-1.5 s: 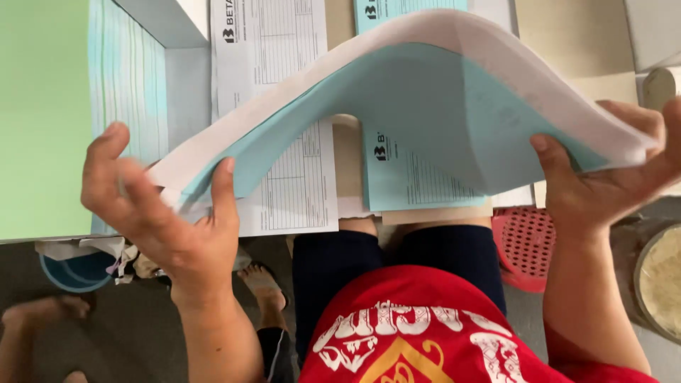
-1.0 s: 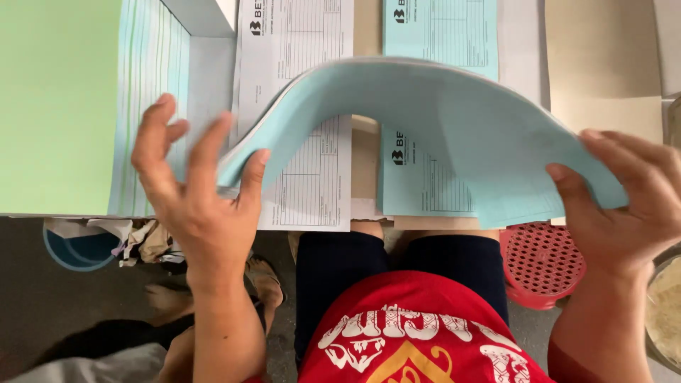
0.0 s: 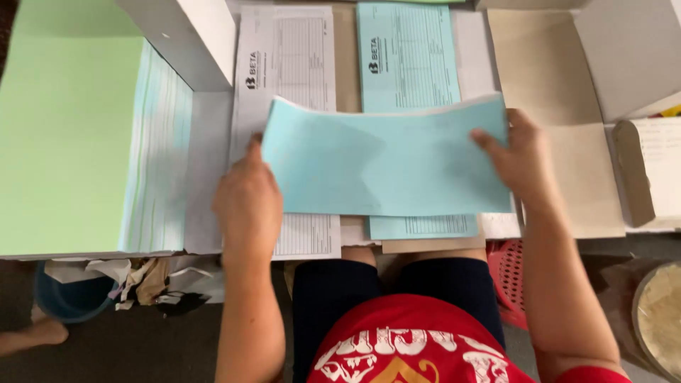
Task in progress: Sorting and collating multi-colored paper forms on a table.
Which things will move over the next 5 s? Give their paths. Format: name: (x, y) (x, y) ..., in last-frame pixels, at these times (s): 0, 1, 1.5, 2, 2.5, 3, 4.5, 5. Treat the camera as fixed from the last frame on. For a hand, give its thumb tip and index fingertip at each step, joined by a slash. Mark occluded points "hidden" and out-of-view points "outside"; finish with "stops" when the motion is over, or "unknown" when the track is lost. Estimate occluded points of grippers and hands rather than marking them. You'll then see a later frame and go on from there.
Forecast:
stack of blue sheets with blank backs: (385, 160) (372, 133) (390, 154) (387, 182) (393, 183) (472, 182) (586, 138) (586, 138)
left hand: (261, 169)/(250, 145) (225, 192)/(185, 179) (216, 201)/(212, 182) (227, 203)/(221, 191) (231, 198)/(224, 188) (326, 146)/(311, 110) (382, 209)/(380, 185) (390, 210)/(391, 187)
right hand: (475, 140)/(489, 124) (510, 175)/(560, 157) (505, 184)/(523, 179) (514, 199)/(528, 182) (518, 200)/(525, 190) (565, 236)/(561, 227) (610, 247)/(630, 211) (603, 246)/(601, 206)

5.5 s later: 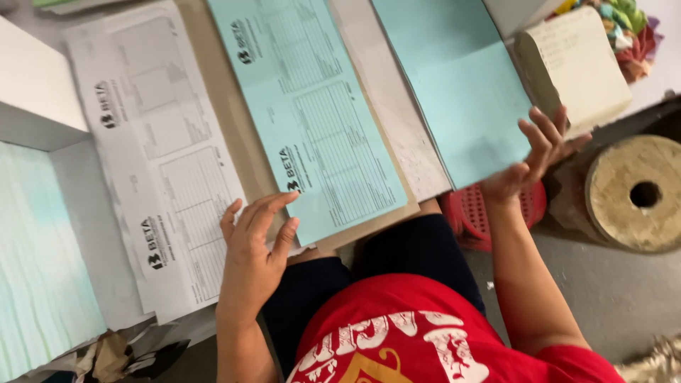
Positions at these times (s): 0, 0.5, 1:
stack of blue sheets with blank backs: (455, 74) (455, 74) (465, 61)
left hand: (300, 221)/(296, 196) (313, 220)/(306, 195) (456, 180)/(441, 135)
right hand: (528, 167)/(519, 125) (525, 175)/(515, 128) (566, 155)/(581, 141)

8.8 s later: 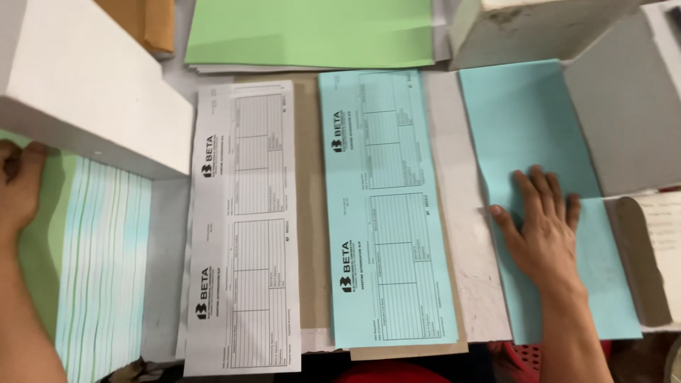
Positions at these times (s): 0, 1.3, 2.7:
right hand: (490, 211)/(515, 176) (511, 189)/(544, 158) (187, 52)/(195, 52)

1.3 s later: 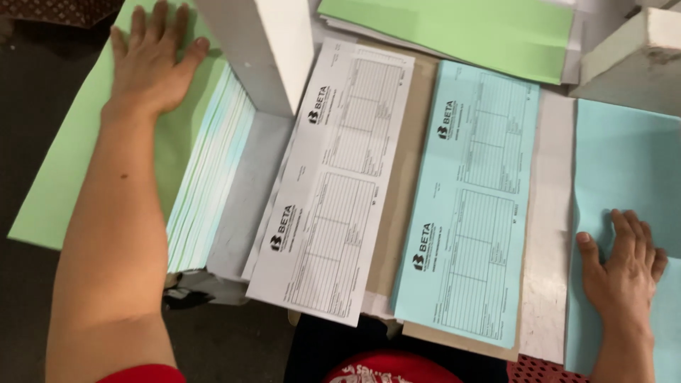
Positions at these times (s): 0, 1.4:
left hand: (198, 45)/(176, 5) (212, 60)/(190, 50)
right hand: (580, 235)/(621, 216) (309, 9)/(313, 12)

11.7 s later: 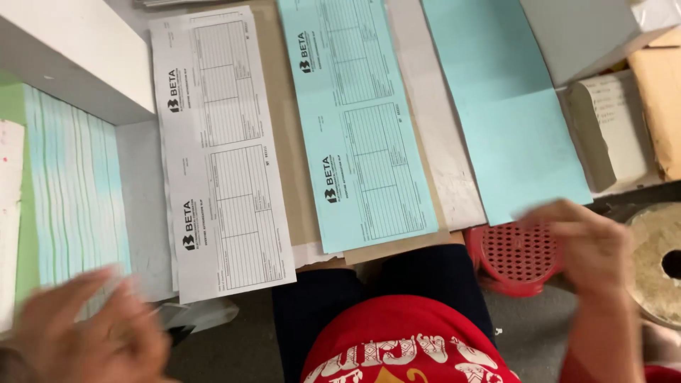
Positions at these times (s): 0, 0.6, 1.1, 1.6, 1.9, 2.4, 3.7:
white printed BETA form: (221, 149) (221, 149) (221, 149) (225, 164) (219, 171) (309, 162) (260, 176)
blue printed BETA form: (353, 109) (353, 109) (353, 109) (353, 109) (353, 109) (353, 109) (216, 154)
right hand: (530, 214)/(532, 200) (292, 288)/(304, 272) (262, 308)/(253, 270) (257, 253)/(268, 244) (259, 233)/(254, 234) (376, 264)/(357, 256) (265, 287)/(237, 266)

